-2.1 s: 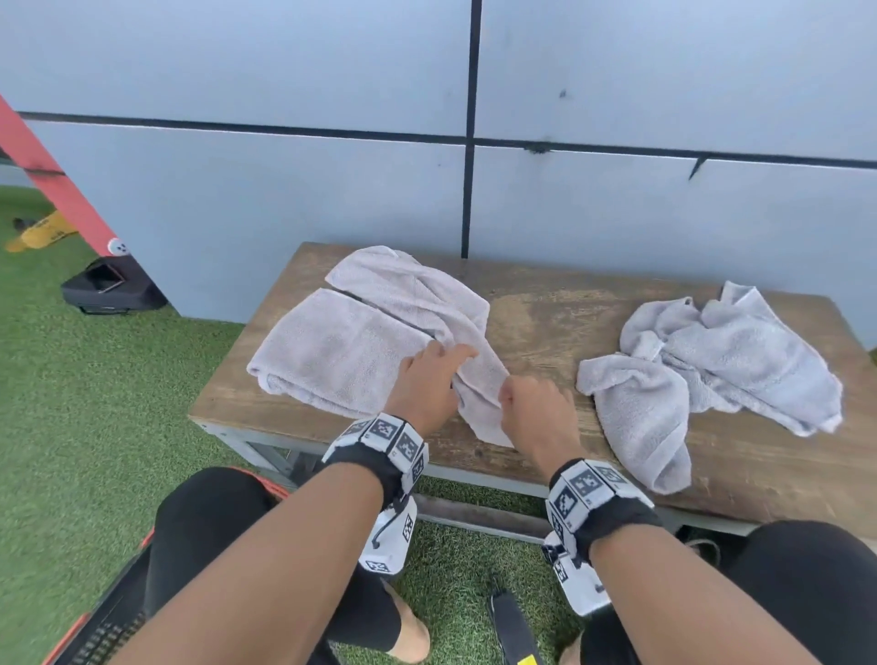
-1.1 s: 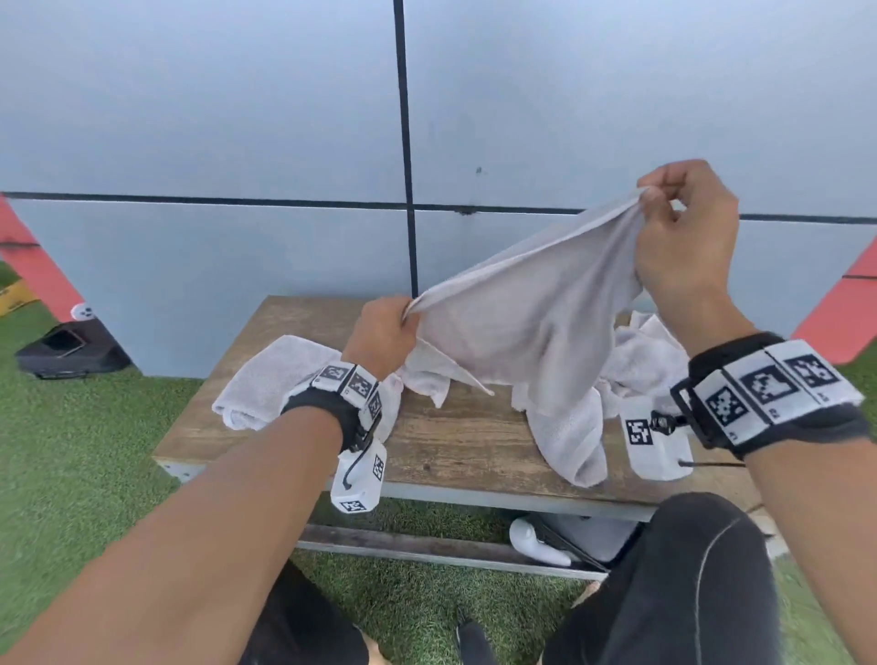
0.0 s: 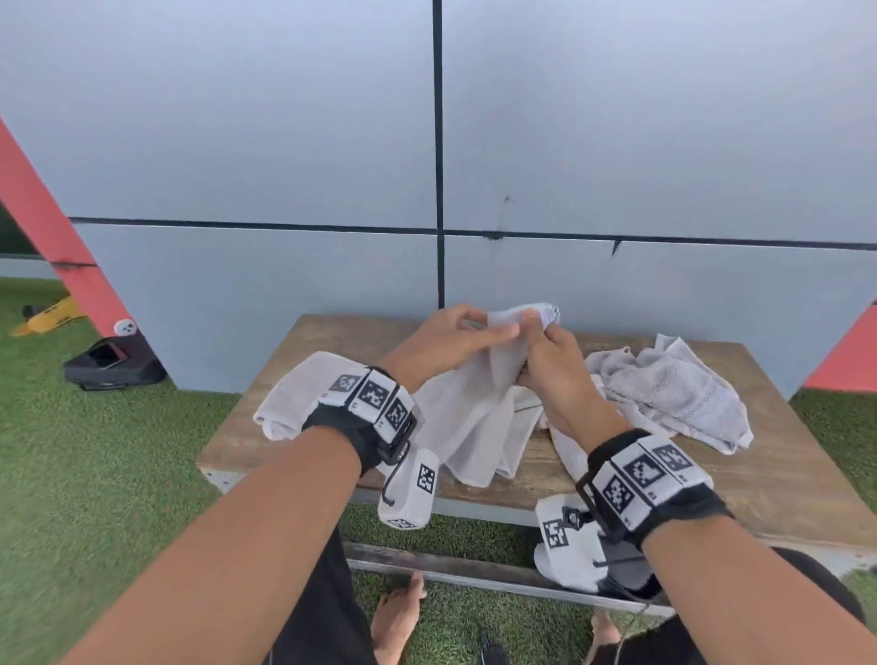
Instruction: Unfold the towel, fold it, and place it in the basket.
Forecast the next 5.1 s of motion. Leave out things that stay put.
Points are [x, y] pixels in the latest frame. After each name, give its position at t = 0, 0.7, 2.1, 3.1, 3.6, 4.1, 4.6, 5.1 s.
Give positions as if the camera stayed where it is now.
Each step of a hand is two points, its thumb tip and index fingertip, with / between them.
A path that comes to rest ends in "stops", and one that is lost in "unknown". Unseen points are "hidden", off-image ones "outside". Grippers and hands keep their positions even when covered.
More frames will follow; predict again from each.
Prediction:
light grey towel with checkered stripe: [480, 404] [499, 410] [483, 410] [493, 288] [487, 296] [493, 312] [502, 338] [486, 408]
left hand: [515, 328]/[494, 328] [528, 321]/[523, 327] [487, 367]/[479, 371] [431, 265]/[427, 270] [415, 285]/[411, 284] [404, 295]/[402, 298] [389, 310]/[381, 323] [384, 389]/[376, 398]
right hand: [525, 310]/[502, 335] [527, 326]/[525, 322] [504, 377]/[505, 385] [559, 247]/[559, 252] [561, 287]/[562, 298] [589, 307]/[590, 323] [632, 319]/[637, 338] [601, 392]/[600, 408]

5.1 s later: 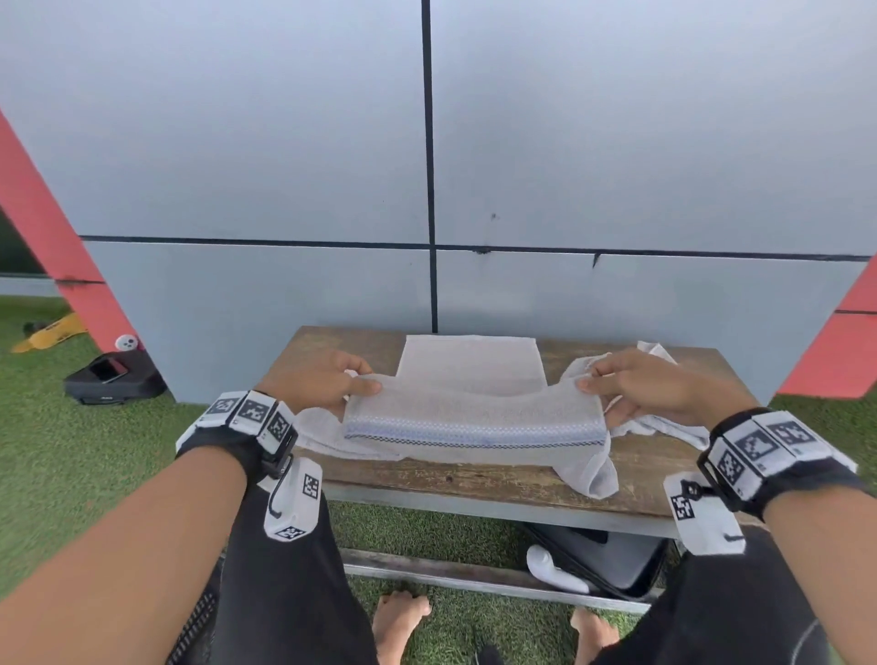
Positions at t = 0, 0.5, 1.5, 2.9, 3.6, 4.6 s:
light grey towel with checkered stripe: [473, 402] [470, 402] [468, 405] [468, 350] [447, 331] [451, 398]
left hand: [380, 386]/[372, 394] [390, 336]/[388, 346] [414, 340]/[411, 336] [389, 280]/[386, 275] [361, 321]/[362, 320] [390, 354]/[388, 358]
right hand: [577, 384]/[577, 400] [560, 335]/[570, 346] [529, 338]/[524, 335] [571, 273]/[557, 267] [542, 312]/[532, 310] [525, 367]/[521, 376]

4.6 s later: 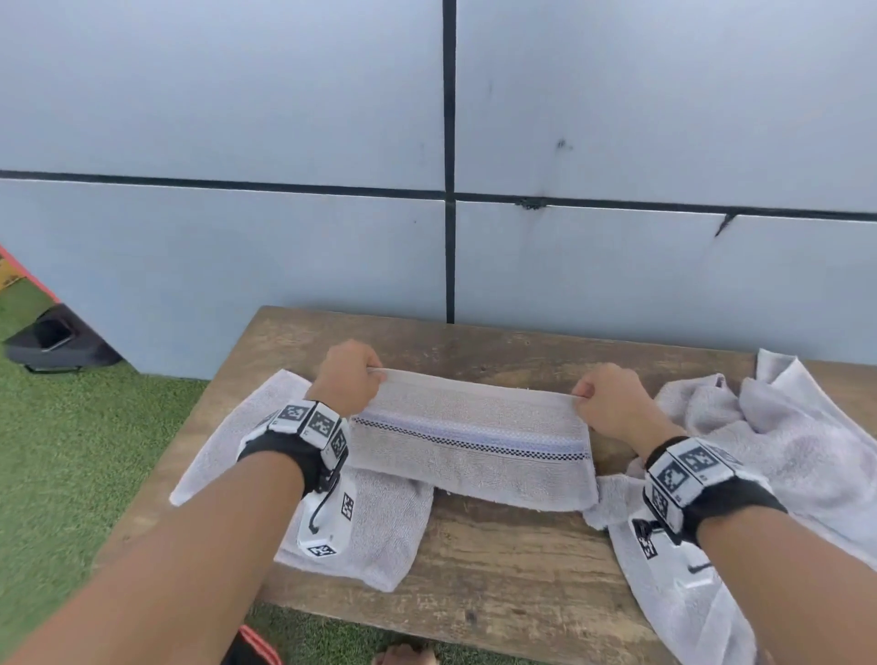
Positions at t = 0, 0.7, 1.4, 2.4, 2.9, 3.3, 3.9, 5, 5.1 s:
light grey towel with checkered stripe: [473, 441] [495, 352] [505, 419] [501, 417] [501, 417] [501, 417] [501, 417] [500, 446] [502, 455]
left hand: [382, 372]/[379, 378] [386, 307]/[379, 299] [398, 429]/[375, 443] [493, 406]/[482, 367] [485, 408]/[468, 367] [455, 405]/[435, 368] [439, 398]/[393, 369] [449, 479]/[417, 452] [458, 490]/[436, 460]
right hand: [589, 403]/[581, 415] [631, 331]/[624, 326] [621, 446]/[648, 472] [506, 408]/[514, 371] [531, 410]/[544, 374] [556, 413]/[578, 379] [566, 410]/[606, 381] [481, 600]/[495, 500] [528, 559]/[512, 519]

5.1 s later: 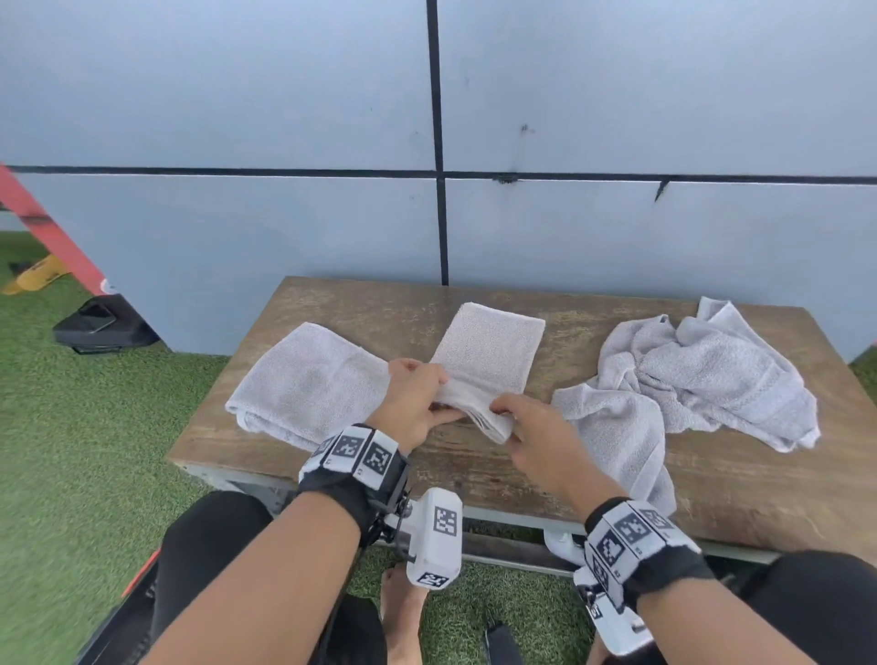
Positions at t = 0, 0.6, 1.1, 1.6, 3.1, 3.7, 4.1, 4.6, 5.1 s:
light grey towel with checkered stripe: [482, 367] [498, 400] [491, 417] [496, 417] [488, 412] [484, 423] [494, 436] [406, 391] outside
left hand: [446, 382]/[429, 363] [453, 415]/[465, 420] [458, 375]/[451, 398] [459, 370]/[451, 396] [478, 429]/[464, 390] [478, 435]/[447, 402] [464, 442]/[444, 438] [352, 359]/[354, 390] outside
right hand: [500, 436]/[489, 407] [541, 424]/[524, 400] [531, 403]/[547, 424] [537, 390]/[542, 409] [485, 417]/[479, 382] [484, 412]/[498, 374] [514, 424]/[523, 421] [432, 359]/[438, 324] outside

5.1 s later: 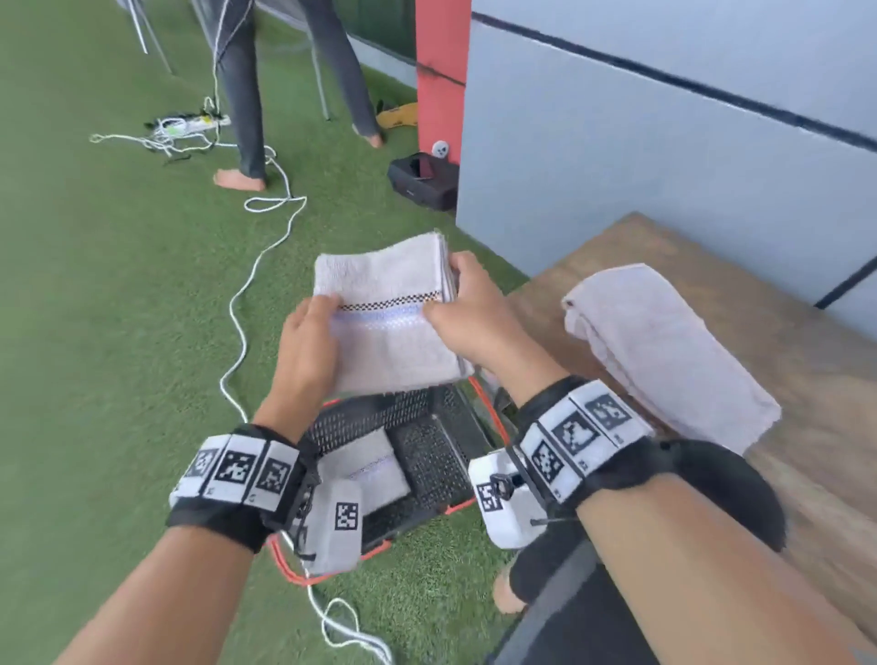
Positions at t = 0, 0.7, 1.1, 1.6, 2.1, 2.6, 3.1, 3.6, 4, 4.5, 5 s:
light grey towel with checkered stripe: [388, 315] [413, 432] [417, 433] [417, 449] hidden hidden hidden hidden hidden hidden hidden
light grey towel with checkered stripe: [665, 357] [665, 357] [665, 357] [665, 357] [665, 357] [665, 357] [625, 334] [787, 409] [802, 414] [846, 521] [792, 443]
left hand: [334, 296]/[352, 305] [395, 447]/[394, 440] [409, 465]/[401, 456] [398, 440]/[407, 441] [492, 306]/[500, 299] [706, 310]/[691, 315] [669, 411]/[678, 373] outside/[822, 387] outside outside outside
right hand: [430, 305]/[433, 270] [437, 424]/[444, 403] [438, 426]/[442, 405] [412, 394]/[409, 398] [504, 243]/[512, 272] [768, 352]/[760, 366] [780, 411]/[786, 416] outside outside outside outside

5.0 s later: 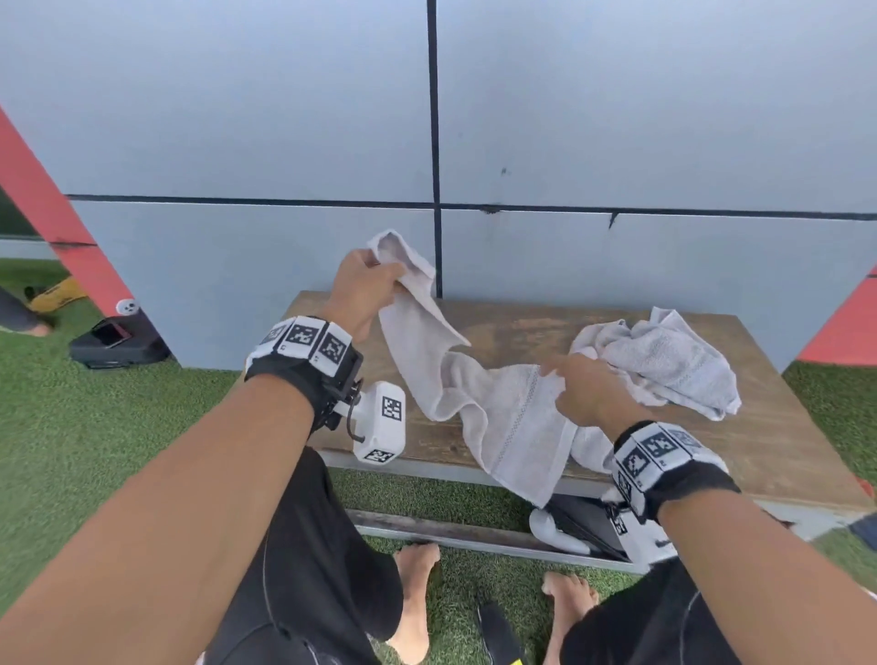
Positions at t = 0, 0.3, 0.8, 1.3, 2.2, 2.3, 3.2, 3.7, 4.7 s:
light grey towel with checkered stripe: [466, 384] [475, 406] [483, 387] [451, 356] [450, 403] [463, 356] [491, 281] [471, 266] [471, 333]
left hand: [402, 270]/[401, 267] [448, 363]/[449, 360] [476, 337]/[476, 345] [393, 303]/[384, 302] [431, 343]/[410, 358] [443, 303]/[420, 309] [425, 219]/[426, 228] [404, 192]/[411, 194] [393, 340]/[380, 343]
right hand: [567, 393]/[540, 373] [579, 435]/[557, 416] [511, 323]/[514, 323] [536, 274]/[532, 289] [458, 358]/[463, 368] [480, 314]/[489, 323] [552, 227]/[554, 232] [547, 202]/[543, 205] [546, 336]/[552, 344]

